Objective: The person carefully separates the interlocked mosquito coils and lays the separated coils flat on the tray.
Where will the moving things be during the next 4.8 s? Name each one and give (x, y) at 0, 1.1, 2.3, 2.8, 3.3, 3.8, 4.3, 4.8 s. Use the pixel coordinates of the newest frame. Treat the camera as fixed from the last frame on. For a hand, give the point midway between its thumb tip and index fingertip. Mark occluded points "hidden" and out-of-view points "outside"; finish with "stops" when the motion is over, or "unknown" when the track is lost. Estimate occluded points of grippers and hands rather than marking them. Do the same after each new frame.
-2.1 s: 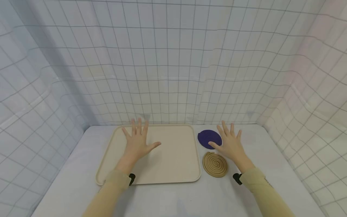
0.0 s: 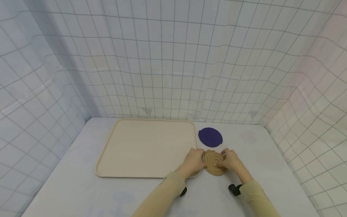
tan spiral mosquito coil: (214, 163) (212, 163) (185, 159) (181, 163) (179, 168) stops
tan spiral mosquito coil: (214, 163) (213, 163) (187, 159) (182, 163) (180, 168) stops
left hand: (200, 159) (199, 156) (177, 152) (172, 154) (169, 156) (167, 157) (169, 157) (169, 165)
right hand: (213, 159) (210, 156) (190, 155) (185, 160) (183, 164) stops

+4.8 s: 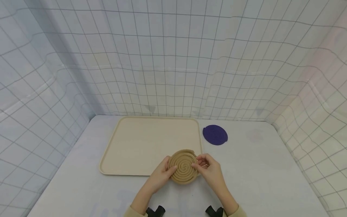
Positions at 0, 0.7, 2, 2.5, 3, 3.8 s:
tan spiral mosquito coil: (184, 167) (183, 173) (184, 175) (184, 176) (182, 169) (183, 176)
tan spiral mosquito coil: (184, 167) (184, 172) (185, 174) (185, 174) (184, 168) (184, 174)

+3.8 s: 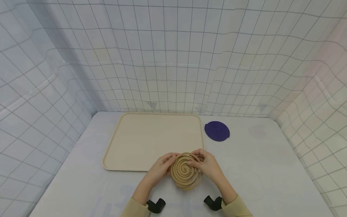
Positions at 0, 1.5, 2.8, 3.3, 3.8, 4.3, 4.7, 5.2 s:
tan spiral mosquito coil: (185, 171) (180, 164) (179, 164) (176, 160) (171, 158) (166, 157) (162, 156) (160, 157)
tan spiral mosquito coil: (186, 169) (181, 163) (181, 163) (183, 157) (187, 153) (193, 151) (193, 152) (191, 154)
left hand: (174, 156) (165, 155) (167, 163) (165, 160) (159, 159) (154, 158) (149, 156) (146, 155)
right hand: (184, 159) (185, 161) (185, 165) (187, 162) (189, 160) (195, 157) (197, 155) (196, 154)

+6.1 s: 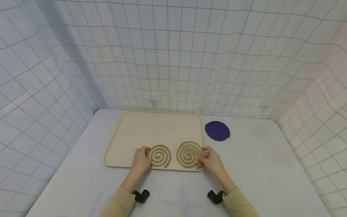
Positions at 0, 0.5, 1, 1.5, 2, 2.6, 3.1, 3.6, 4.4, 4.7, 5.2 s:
purple interlocked mosquito coils: (217, 131) (217, 131) (217, 131) (217, 131) (217, 131) (217, 130) (221, 135) (222, 137) (204, 139) (201, 143) (198, 146)
left hand: (145, 154) (144, 155) (144, 154) (162, 145) (196, 135) (205, 131) (205, 132) (205, 135) (191, 129) (189, 132) (187, 135)
right hand: (194, 153) (194, 156) (197, 156) (213, 142) (225, 133) (221, 128) (225, 131) (224, 132) (208, 137) (207, 141) (205, 146)

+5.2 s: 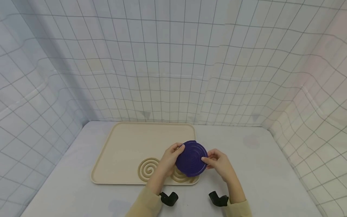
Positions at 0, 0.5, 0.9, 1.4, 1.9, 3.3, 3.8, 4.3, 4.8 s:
purple interlocked mosquito coils: (191, 159) (189, 160) (187, 163) (186, 163) (183, 163) (186, 173) (184, 166) (184, 173) (185, 174)
left hand: (180, 147) (179, 153) (178, 157) (175, 158) (174, 158) (177, 164) (173, 160) (174, 164) (175, 165)
right hand: (199, 158) (195, 159) (192, 161) (191, 159) (190, 160) (187, 161) (188, 158) (186, 162) (186, 162)

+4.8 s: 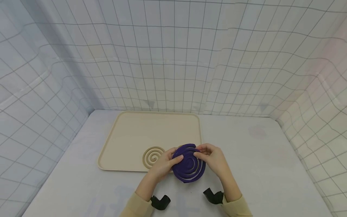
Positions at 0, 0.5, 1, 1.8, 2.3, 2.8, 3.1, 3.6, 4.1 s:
left hand: (179, 154) (176, 152) (178, 154) (180, 154) (175, 152) (173, 154) (173, 155) (169, 151) (169, 151)

